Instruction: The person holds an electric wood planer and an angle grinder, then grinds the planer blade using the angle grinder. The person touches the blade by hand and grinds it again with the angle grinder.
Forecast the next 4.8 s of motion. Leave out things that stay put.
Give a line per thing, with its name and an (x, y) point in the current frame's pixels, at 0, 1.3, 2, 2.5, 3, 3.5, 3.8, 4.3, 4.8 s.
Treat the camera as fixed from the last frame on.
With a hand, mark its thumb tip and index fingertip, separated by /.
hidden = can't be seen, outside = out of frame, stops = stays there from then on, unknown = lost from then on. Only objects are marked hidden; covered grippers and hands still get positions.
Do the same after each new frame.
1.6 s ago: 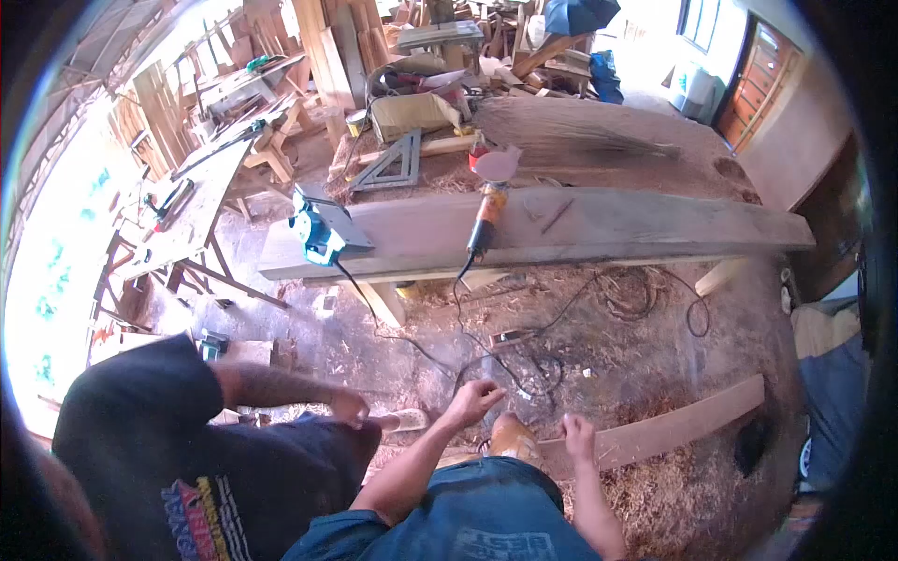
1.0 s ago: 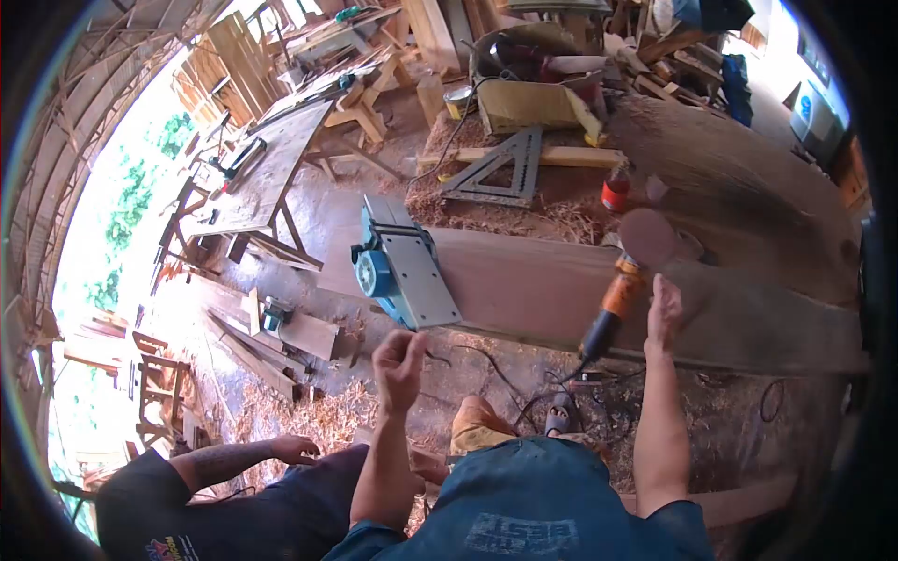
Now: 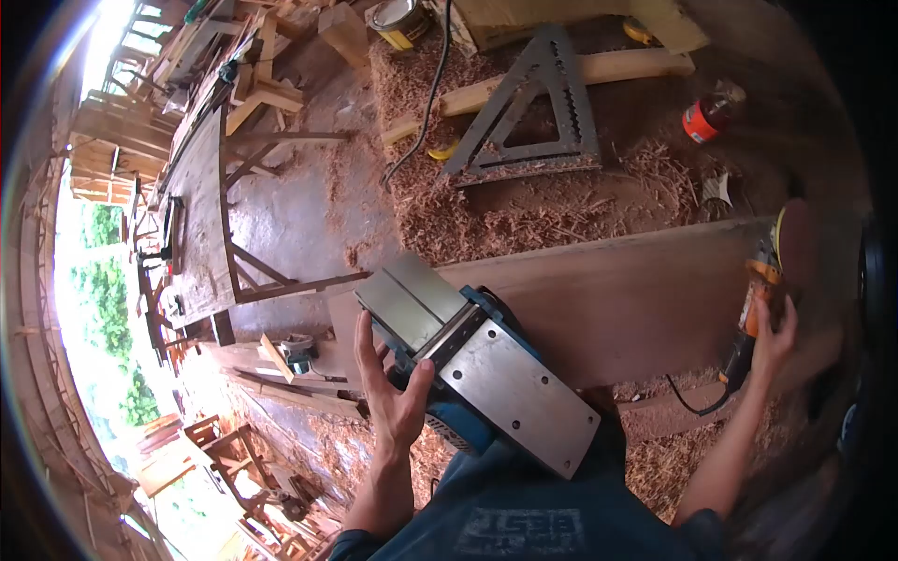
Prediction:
blue electric wood planer: (474, 372) (463, 367) (458, 361) (477, 356) (483, 356) (494, 352) (488, 348) (475, 352) (474, 365)
left hand: (427, 364)/(366, 315) (430, 368)/(368, 316) (352, 302)/(377, 299) (401, 299)/(421, 309) (411, 311)/(430, 325) (403, 307)/(427, 318) (386, 315)/(415, 318) (392, 320)/(412, 325) (403, 320)/(418, 321)
right hand: (768, 303)/(785, 297) (472, 358)/(481, 296) (479, 432)/(510, 335) (493, 450)/(510, 358) (517, 443)/(510, 354) (512, 446)/(514, 356) (506, 449)/(513, 359) (511, 445)/(516, 358) (478, 390)/(499, 302)

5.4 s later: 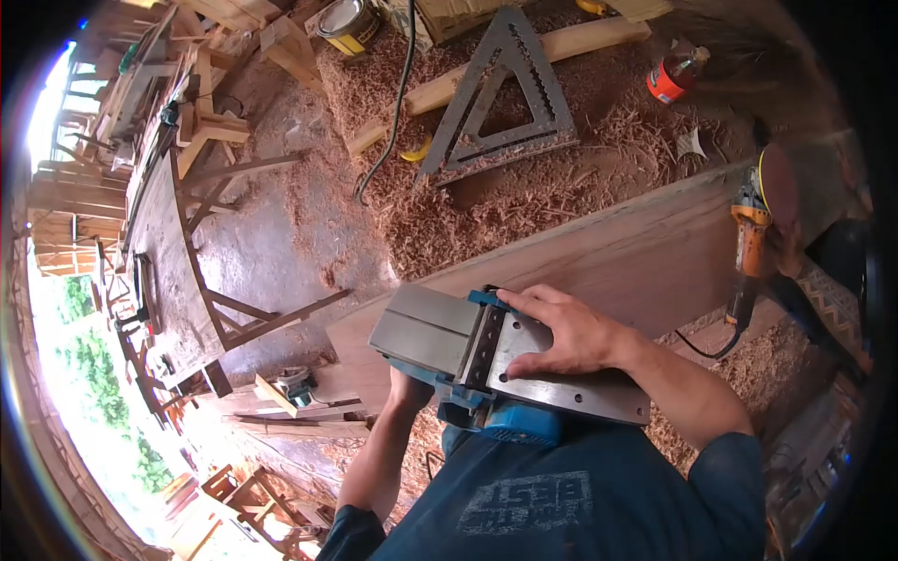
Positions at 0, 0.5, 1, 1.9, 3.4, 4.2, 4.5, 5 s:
blue electric wood planer: (491, 363) (486, 363) (484, 363) (486, 386) (488, 387) (485, 388) (501, 378) (495, 380)
left hand: (417, 348)/(427, 340) (422, 344)/(432, 341) (413, 343)/(426, 338) (443, 370)/(438, 361) (430, 372)/(432, 365) (433, 371)/(432, 361) (420, 368)/(429, 360) (328, 375)/(341, 351)
right hand: (513, 377)/(506, 291) (512, 376)/(504, 293) (513, 378)/(505, 291) (513, 400)/(498, 314) (515, 403)/(498, 316) (515, 401)/(498, 315) (642, 274)/(658, 255) (736, 257)/(742, 243)

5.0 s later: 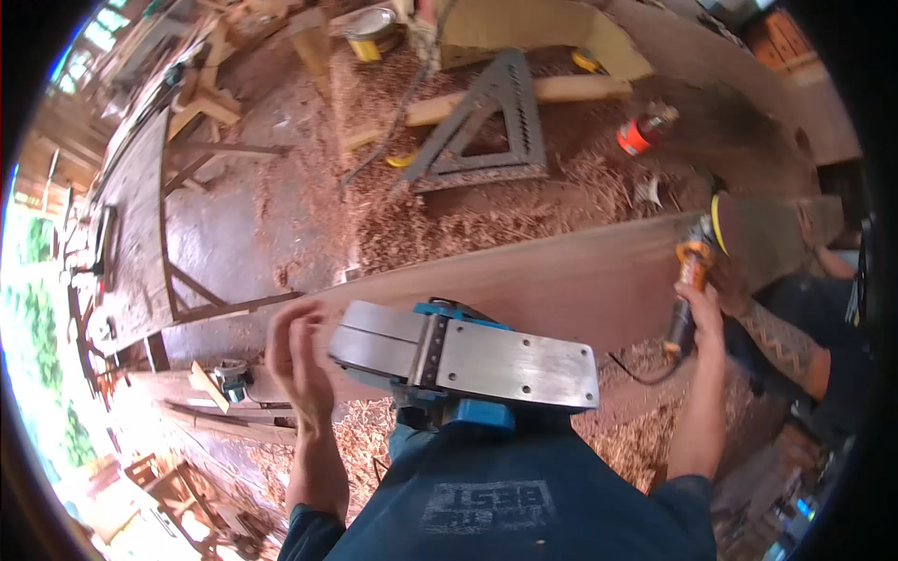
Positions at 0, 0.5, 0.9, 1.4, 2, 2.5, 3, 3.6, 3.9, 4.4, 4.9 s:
blue electric wood planer: (452, 365) (452, 365) (452, 365) (452, 365) (452, 365) (452, 365) (440, 362) (427, 362) stops
orange angle grinder with sanding disc: (693, 271) (706, 271) (643, 284) (612, 265) (594, 254) (595, 268) (536, 297) (502, 326) (495, 331) stops
left hand: (296, 320)/(312, 303) (665, 454)/(653, 375) (605, 452)/(607, 381) (593, 423)/(599, 378) (594, 404)/(592, 371) (381, 261)/(384, 262) (447, 299)/(446, 303) stops
right hand: (678, 287)/(685, 277) (707, 324)/(681, 269) (679, 268)/(629, 251) (629, 248)/(601, 255) (582, 250)/(578, 247) (592, 299)/(598, 237) (578, 345)/(564, 253) (553, 368)/(527, 278) (547, 372)/(517, 280) (542, 368)/(509, 277) (540, 365)/(509, 278)

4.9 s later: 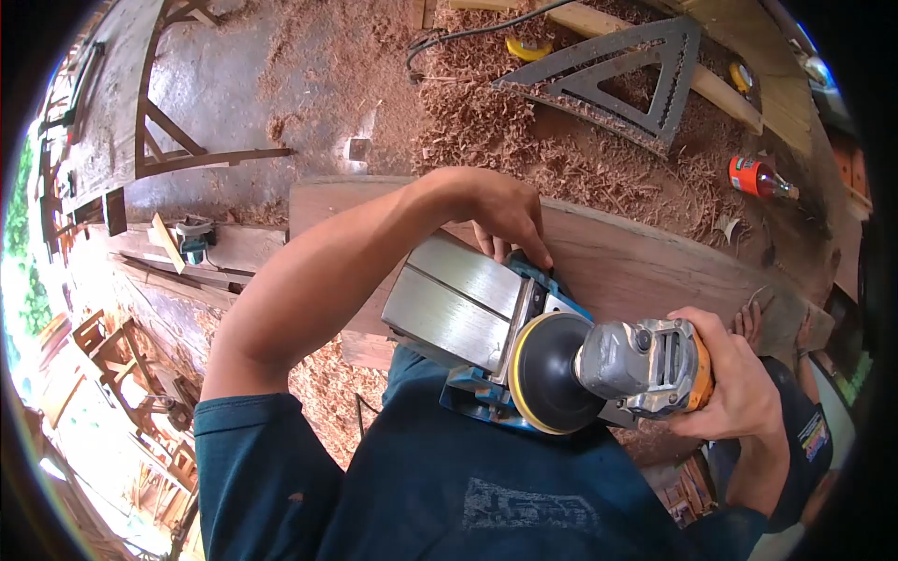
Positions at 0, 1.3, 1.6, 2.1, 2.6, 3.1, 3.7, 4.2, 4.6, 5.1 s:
orange angle grinder with sanding disc: (633, 366) (632, 362) (632, 364) (630, 370) (628, 378) (632, 360) (633, 356) (646, 354) (652, 341) (637, 353)
right hand: (658, 420)/(675, 315) (659, 418)/(672, 311) (658, 417)/(670, 311) (661, 419)/(673, 313) (661, 427)/(669, 321) (661, 412)/(670, 305) (662, 411)/(671, 299) (674, 408)/(689, 296) (681, 394)/(693, 294) (670, 401)/(678, 296)

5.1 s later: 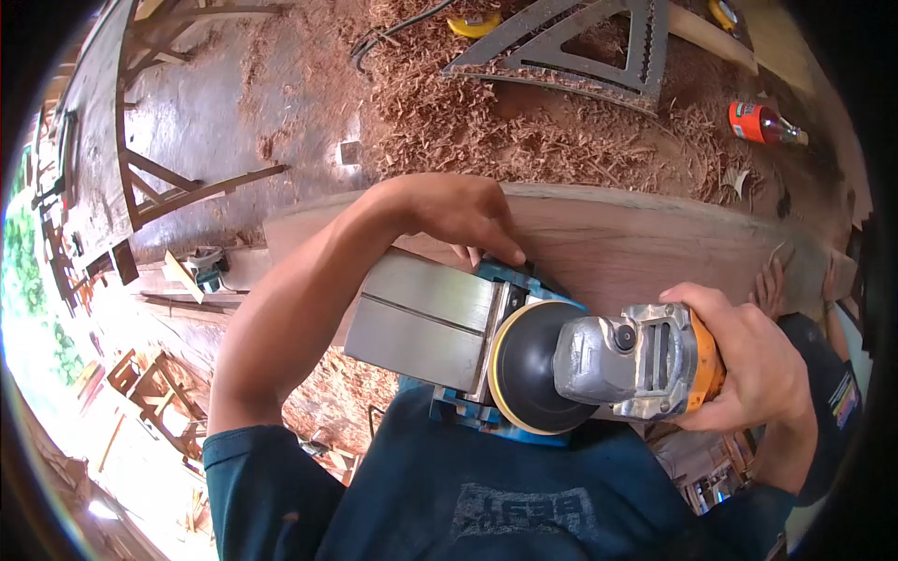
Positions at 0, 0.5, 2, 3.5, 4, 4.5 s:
orange angle grinder with sanding disc: (623, 362) (615, 378) (619, 351) (618, 358) (612, 377) (612, 389)
right hand: (667, 411)/(668, 294) (660, 429)/(660, 316) (663, 407)/(660, 287) (664, 408)/(660, 292) (662, 423)/(654, 309) (659, 432)/(656, 319)

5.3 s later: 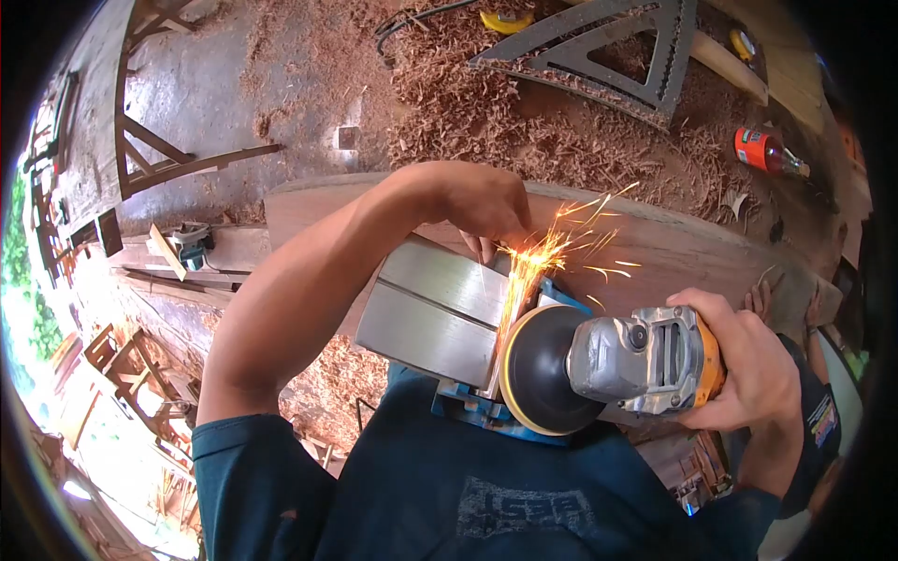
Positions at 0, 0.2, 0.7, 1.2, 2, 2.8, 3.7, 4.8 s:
orange angle grinder with sanding disc: (631, 362) (635, 346) (637, 336) (651, 318) (639, 316) (632, 329) (630, 339) (626, 371)
left hand: (541, 255)/(519, 256) (540, 254)/(513, 256) (538, 250)/(518, 254) (538, 243)/(513, 249) (533, 251)/(516, 253) (524, 245)/(507, 253) (523, 251)/(514, 258) (527, 244)/(498, 250)
right hand: (672, 410)/(676, 301) (671, 401)/(676, 289) (673, 395)/(675, 282) (683, 373)/(689, 263) (679, 374)/(676, 260) (674, 379)/(670, 268) (671, 389)/(671, 277) (668, 414)/(669, 302)

